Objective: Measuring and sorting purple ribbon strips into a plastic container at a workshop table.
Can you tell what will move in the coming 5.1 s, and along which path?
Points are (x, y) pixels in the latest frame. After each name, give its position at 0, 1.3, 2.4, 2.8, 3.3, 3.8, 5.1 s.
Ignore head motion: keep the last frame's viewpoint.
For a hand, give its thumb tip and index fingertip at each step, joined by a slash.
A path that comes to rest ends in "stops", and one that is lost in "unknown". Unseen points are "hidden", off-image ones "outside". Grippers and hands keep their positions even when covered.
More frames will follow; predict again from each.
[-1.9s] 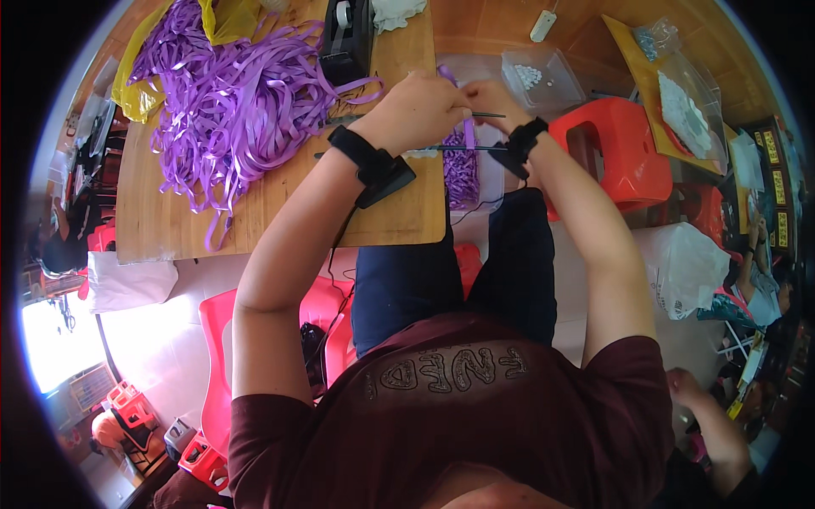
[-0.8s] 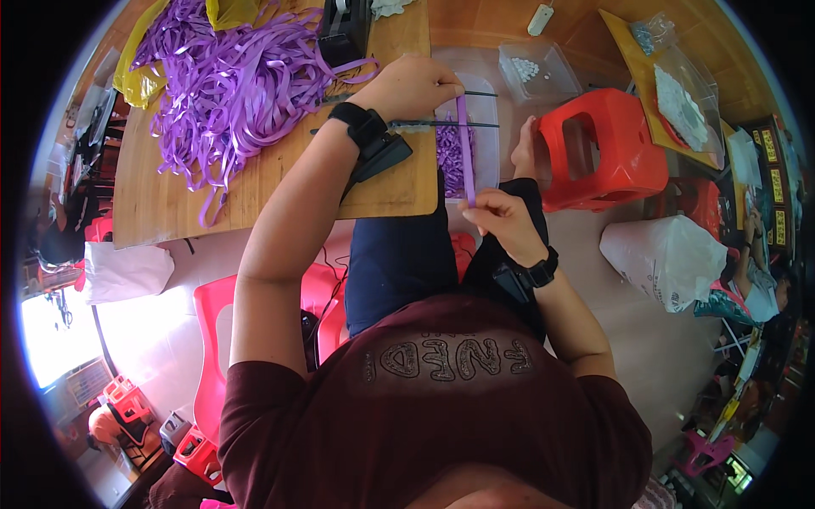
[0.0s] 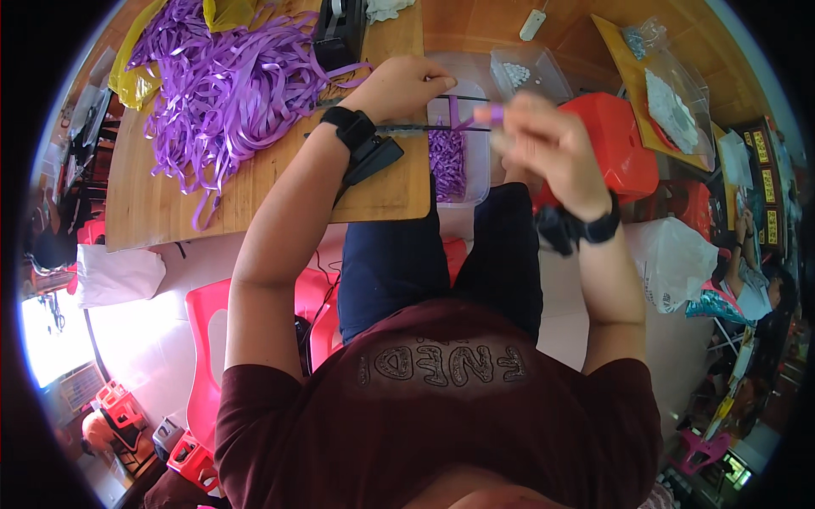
small piece of clear tape: hidden hidden hidden hidden hidden (340, 10) (463, 100)
left hand: (449, 84)/(445, 83) (454, 96)/(450, 94) (449, 112)/(434, 136) (453, 116)/(448, 140) (456, 130)/(450, 152) (460, 129)/(453, 154) (459, 141)/(451, 150)
right hand: (491, 147)/(477, 125) (457, 124)/(446, 108) (458, 130)/(445, 138) (462, 133)/(450, 143) (346, 18)/(354, 23) (335, 11)/(345, 14) (462, 103)/(473, 105)

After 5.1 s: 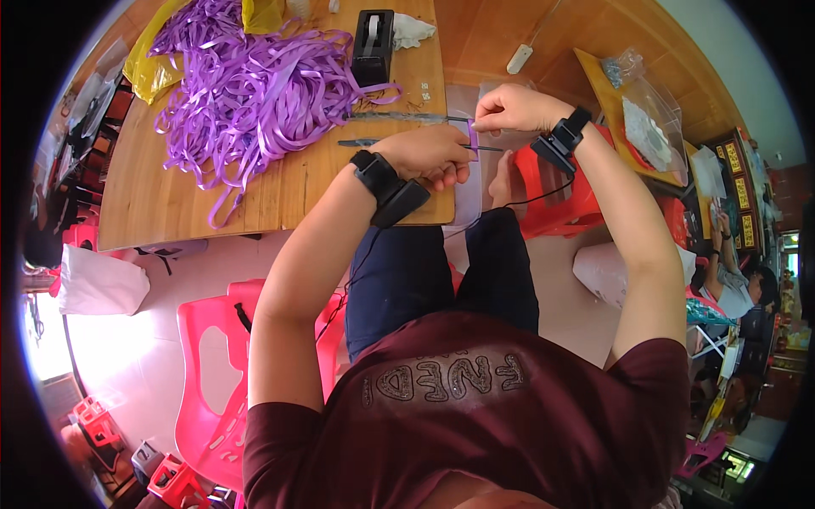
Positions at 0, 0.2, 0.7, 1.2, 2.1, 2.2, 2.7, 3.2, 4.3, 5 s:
left hand: (474, 158)/(466, 167) (470, 161)/(463, 166) (469, 158)/(463, 164) (469, 157)/(466, 163) (466, 156)/(467, 159) (466, 157)/(468, 159) (467, 158)/(467, 161) (465, 159)/(461, 165) (265, 37)/(256, 47) (424, 264)/(381, 260)
right hand: (474, 127)/(481, 130) (468, 131)/(479, 131) (481, 126)/(493, 121) (489, 129)/(462, 126) (460, 139)/(445, 140) (461, 139)/(446, 139) (494, 115)/(474, 135) (459, 131)/(438, 137) (509, 144)/(510, 131) (455, 128)/(442, 117)

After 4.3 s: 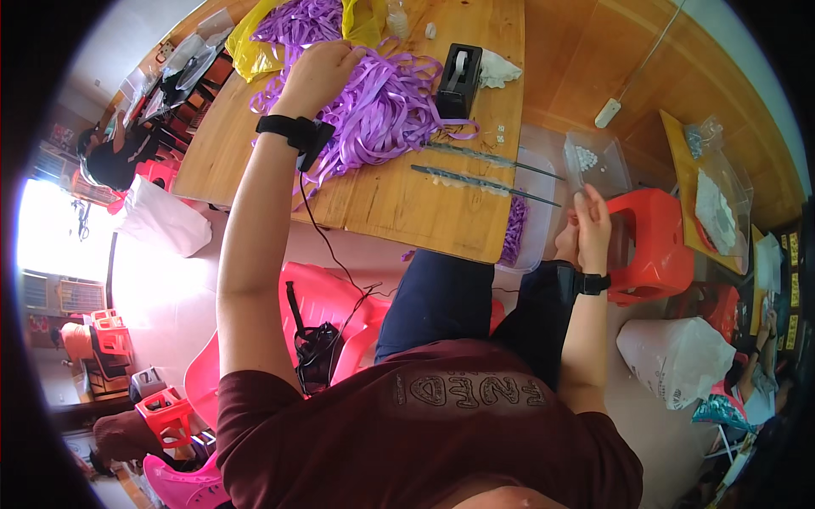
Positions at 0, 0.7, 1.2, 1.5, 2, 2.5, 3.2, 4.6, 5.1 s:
purple ribbon strip: hidden (490, 227) (486, 290) (513, 235) (526, 260) (530, 225) (567, 220) (517, 220) (516, 245)
left hand: (367, 53)/(358, 58) (452, 292)/(419, 278) (458, 250)/(462, 235) (487, 192)/(492, 182) (492, 196)/(495, 190) (499, 221)/(498, 234) (535, 285)/(548, 274) (524, 268)/(532, 256) (500, 297)/(501, 292)
right hand: (578, 202)/(583, 189) (520, 177)/(511, 164) (533, 168)/(526, 156) (544, 207)/(541, 188) (574, 237)/(521, 238) (554, 244)/(550, 227) (580, 203)/(575, 193) (498, 298)/(493, 298) (487, 323)/(489, 325)

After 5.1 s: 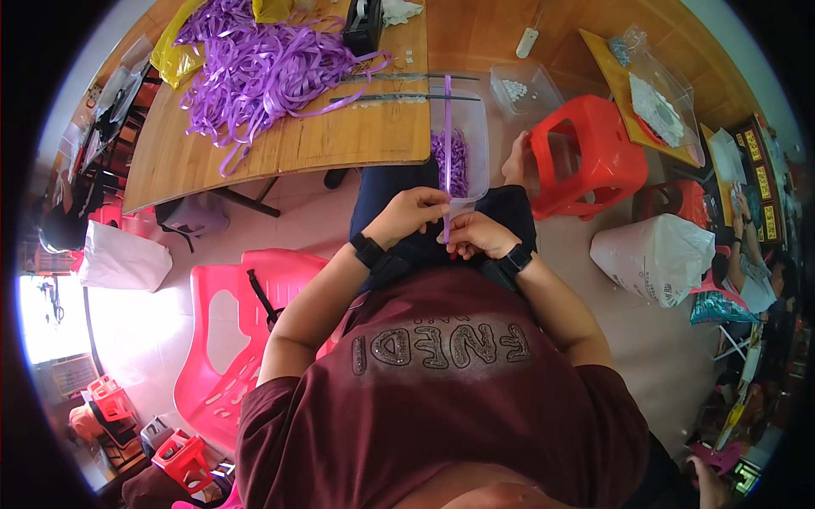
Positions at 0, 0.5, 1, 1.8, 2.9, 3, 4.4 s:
purple ribbon strip: (448, 155) (449, 156) (451, 158) (452, 154) (448, 101) (449, 102) (445, 129)
left hand: (446, 208)/(447, 205) (453, 219)/(445, 223) (457, 226)/(449, 231) (460, 241)/(456, 241) (444, 80)/(442, 81) stops
right hand: (442, 240)/(445, 243) (463, 168)/(459, 172) (448, 114)/(442, 111) (463, 144)/(456, 135) (448, 107)/(447, 117) (449, 108)/(448, 117) (452, 191)/(437, 191)

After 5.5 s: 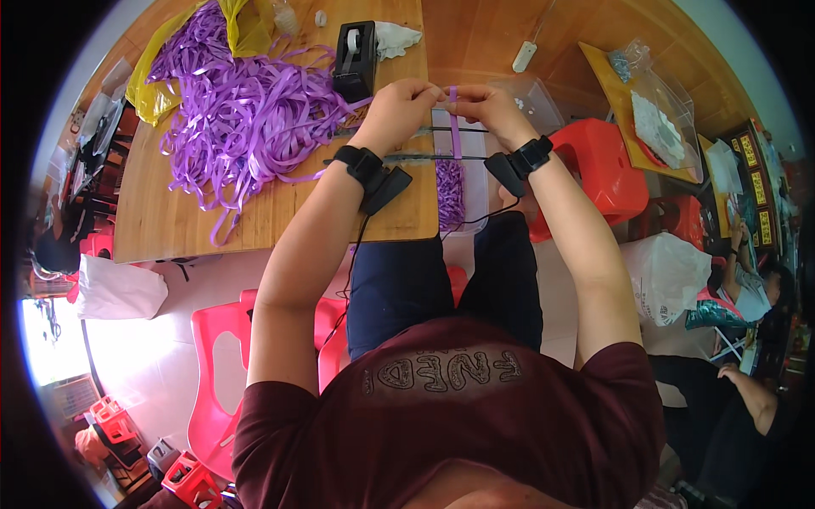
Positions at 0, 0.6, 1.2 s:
purple ribbon strip: (455, 125) (459, 145) (453, 148)
left hand: (436, 93)/(436, 96) (454, 128)/(448, 127) (454, 128)/(447, 126)
right hand: (450, 107)/(445, 95) (463, 144)/(449, 138) (448, 161)/(441, 170)

